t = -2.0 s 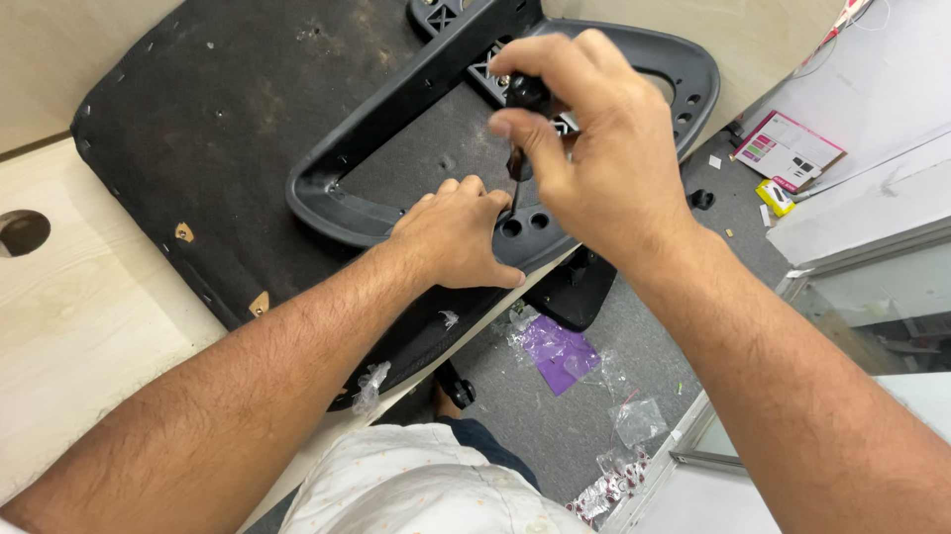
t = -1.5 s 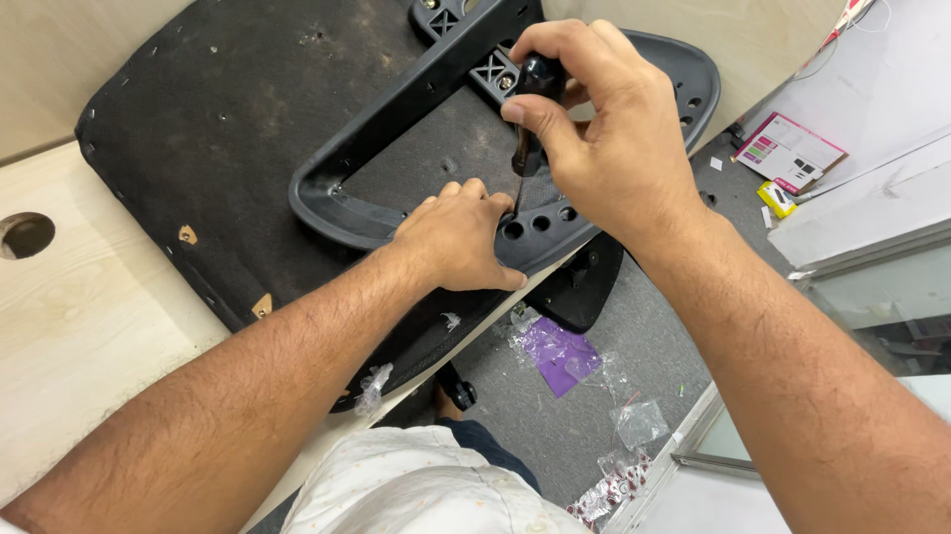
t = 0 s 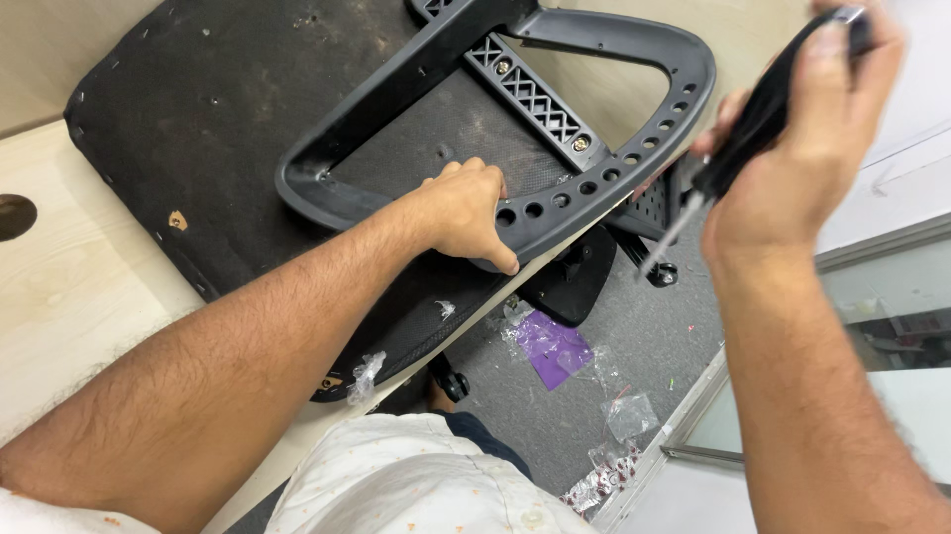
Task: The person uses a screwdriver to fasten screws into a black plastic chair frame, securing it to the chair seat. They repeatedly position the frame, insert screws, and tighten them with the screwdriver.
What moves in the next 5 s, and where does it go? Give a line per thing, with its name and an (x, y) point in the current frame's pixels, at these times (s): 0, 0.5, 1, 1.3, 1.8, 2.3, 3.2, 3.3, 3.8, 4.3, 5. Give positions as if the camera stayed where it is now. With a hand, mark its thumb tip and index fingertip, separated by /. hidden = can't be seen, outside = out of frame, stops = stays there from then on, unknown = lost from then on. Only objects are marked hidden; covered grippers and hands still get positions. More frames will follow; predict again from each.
black-handled screwdriver: (747, 133) (627, 229) (612, 91) (564, 106) (542, 101) (504, 103) (519, 109) (524, 111) (520, 109) (521, 102) (539, 106)
left hand: (506, 274)/(493, 194) (508, 191)/(510, 208) (505, 198)/(510, 201) (508, 198)/(512, 202) (505, 198)/(511, 198) (506, 198)/(512, 208) stops
right hand: (825, 56)/(822, 31) (606, 174)/(607, 164) (708, 30)/(630, 56) (629, 5)/(566, 83) (588, 1)/(541, 78) (514, 11)/(480, 47) (499, 53)/(486, 9) (526, 75)/(496, 10) (520, 86)/(491, 18) (526, 68)/(500, 12) (513, 49)/(528, 13)

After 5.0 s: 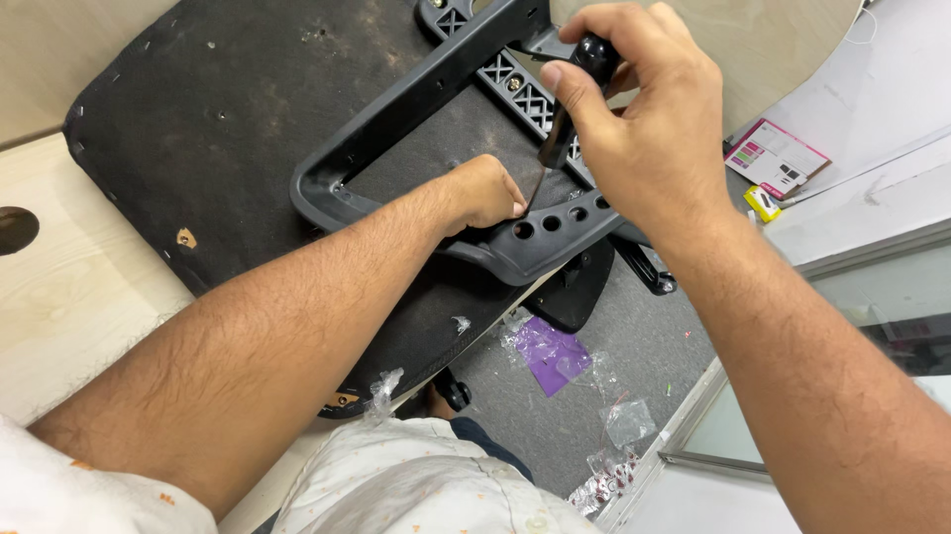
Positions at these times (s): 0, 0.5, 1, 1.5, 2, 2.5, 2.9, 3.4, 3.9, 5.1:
black-handled screwdriver: (566, 122) (576, 120) (676, 268) (603, 285) (655, 214) (644, 253) (643, 268) (624, 275) (605, 263) (585, 281)
black plastic armrest frame: (508, 148) (506, 145) (509, 140) (516, 134) (536, 122) (539, 129) (550, 128) (548, 139) (524, 117) (502, 124)
left hand: (522, 211)/(528, 211) (520, 212)/(526, 211) (520, 206)/(524, 204) (528, 211)/(530, 206) (506, 248)/(477, 195) (527, 282)/(519, 223) (559, 298)/(528, 214) (536, 295)/(519, 232) (503, 280)/(484, 205) (207, 322)/(207, 311)
right hand: (542, 63)/(559, 27) (576, 61)/(581, 25) (660, 186)/(696, 172) (584, 207)/(631, 180) (640, 124)/(667, 118) (632, 165)/(649, 158) (650, 176)/(651, 173) (626, 195)/(641, 178) (606, 172)/(630, 156) (556, 220)/(594, 184)

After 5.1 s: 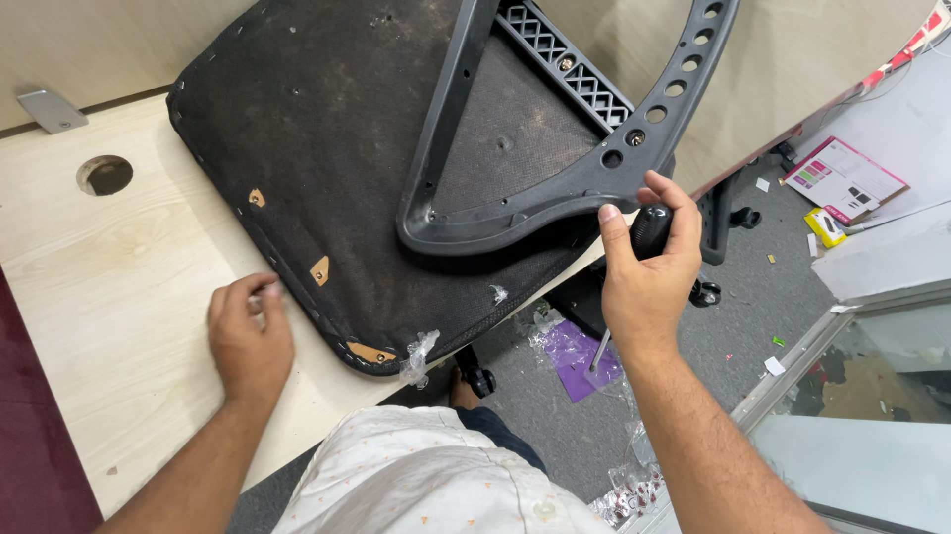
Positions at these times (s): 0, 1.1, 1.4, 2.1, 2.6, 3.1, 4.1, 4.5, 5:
black-handled screwdriver: (632, 274) (630, 276) (619, 289) (632, 261) (623, 269) (617, 274) (603, 275) (603, 284) (604, 285)
black plastic armrest frame: (562, 119) (559, 127) (565, 126) (569, 117) (564, 126) (553, 136) (577, 135) stops
left hand: (275, 288)/(275, 278) (247, 315)/(249, 314) (335, 218)/(345, 212) (384, 151)/(392, 151) (414, 181)/(421, 181) (415, 194)/(420, 194) (516, 201)/(517, 198) (531, 192)/(529, 194) (535, 199)/(528, 200)
right hand: (607, 213)/(647, 181) (600, 228)/(634, 200) (630, 190)/(646, 201) (634, 184)/(653, 185) (639, 184)/(649, 193) (624, 187)/(646, 185) (617, 186)/(672, 185) stops

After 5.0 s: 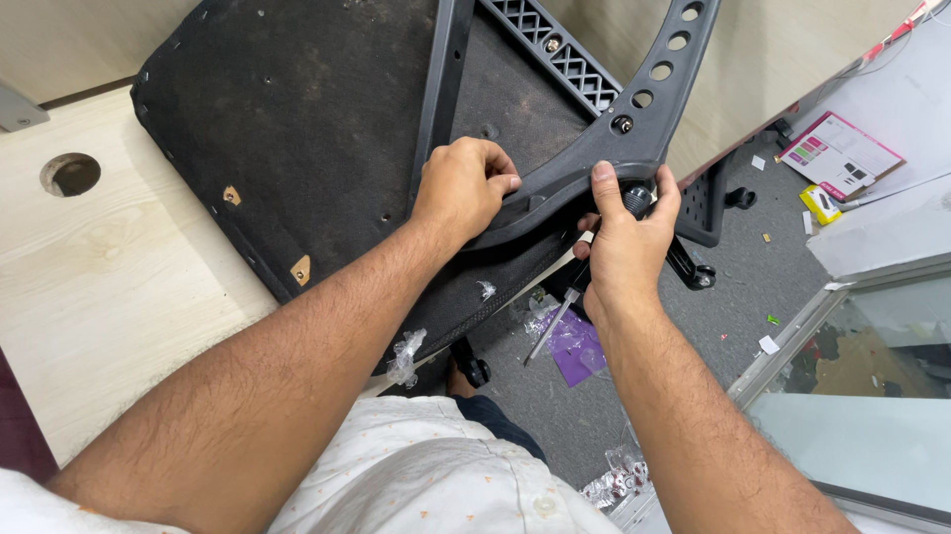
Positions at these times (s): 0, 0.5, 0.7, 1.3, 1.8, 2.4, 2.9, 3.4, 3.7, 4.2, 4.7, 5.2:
black-handled screwdriver: (587, 270) (587, 270) (586, 271) (588, 270) (596, 260) (603, 262) (604, 261) (603, 262) (574, 270) stops
left hand: (515, 182)/(508, 184) (516, 184)/(508, 185) (516, 184)/(508, 185) (511, 186)/(508, 183) (522, 200)/(515, 195) (522, 191)/(523, 190) (528, 187)/(531, 189) (530, 190)/(531, 188) (537, 186)/(536, 187) (537, 177)/(527, 175) (530, 182)/(517, 193) (530, 188)/(531, 179)
right hand: (598, 167)/(653, 165) (599, 169)/(652, 166) (599, 170)/(652, 166) (600, 170)/(657, 168) (621, 161)/(660, 165) (631, 155)/(659, 164) (634, 154)/(658, 164) (636, 151)/(649, 162) (594, 162)/(582, 180) (604, 157)/(584, 173) stops

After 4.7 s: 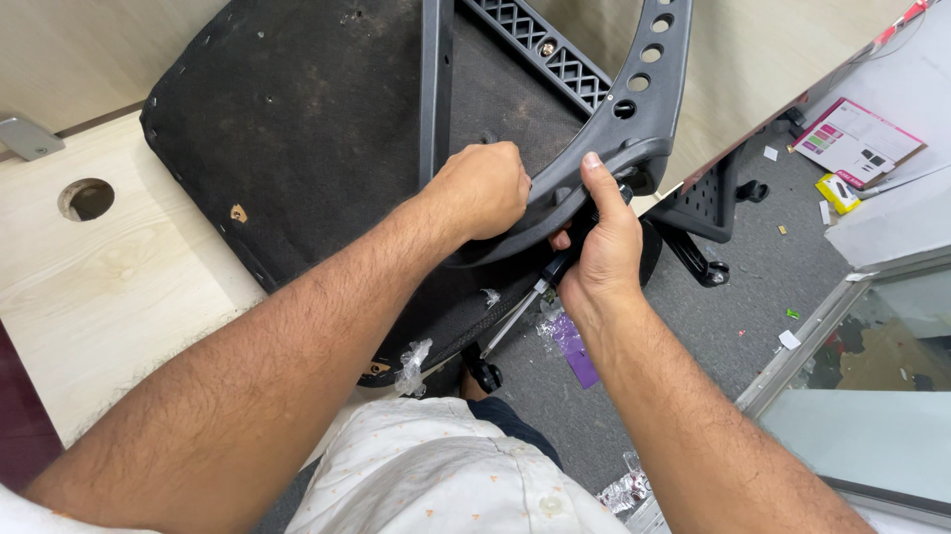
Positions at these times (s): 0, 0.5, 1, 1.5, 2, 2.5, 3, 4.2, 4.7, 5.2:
black-handled screwdriver: (562, 264) (561, 263) (559, 264) (558, 265) (557, 268) (558, 266) (557, 265) (558, 262) (577, 251) (670, 96)
black plastic armrest frame: (556, 116) (554, 116) (549, 115) (552, 115) (552, 119) (552, 119) (549, 119) (542, 120) (522, 112) (515, 108)
left hand: (521, 182)/(510, 193) (521, 188)/(522, 179) (527, 184)/(524, 180) (526, 178)/(523, 177) (525, 175)/(522, 176) (523, 178)/(521, 179) (524, 189)/(515, 189) (519, 201)/(527, 192) (520, 202)/(522, 193) (515, 195)/(522, 182)
right hand: (592, 155)/(572, 173) (592, 156)/(569, 175) (590, 155)/(568, 173) (589, 157)/(568, 174) (590, 158)/(572, 172) (590, 157)/(572, 174) (592, 155)/(571, 174) (591, 153)/(568, 175) (589, 145)/(575, 169) (752, 70)/(731, 19)

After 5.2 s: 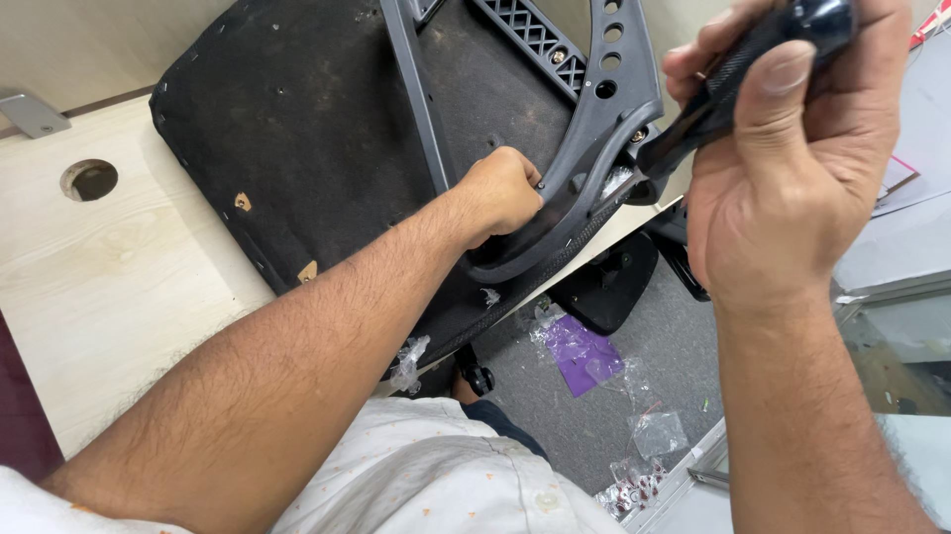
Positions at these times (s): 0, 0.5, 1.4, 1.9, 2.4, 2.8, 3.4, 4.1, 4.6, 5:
black-handled screwdriver: (706, 116) (646, 95) (643, 80) (644, 79) (615, 82) (595, 73) (612, 82) (605, 72) (590, 82) (599, 68)
black plastic armrest frame: (538, 116) (528, 107) (529, 100) (529, 99) (524, 100) (523, 100) (526, 99) (532, 108) stops
right hand: (793, 96)/(773, 44) (691, 66)/(702, 1) (671, 44)/outside (669, 44)/outside (590, 52)/outside (551, 61)/outside (574, 61)/outside (603, 38)/outside (581, 70)/outside (592, 40)/outside

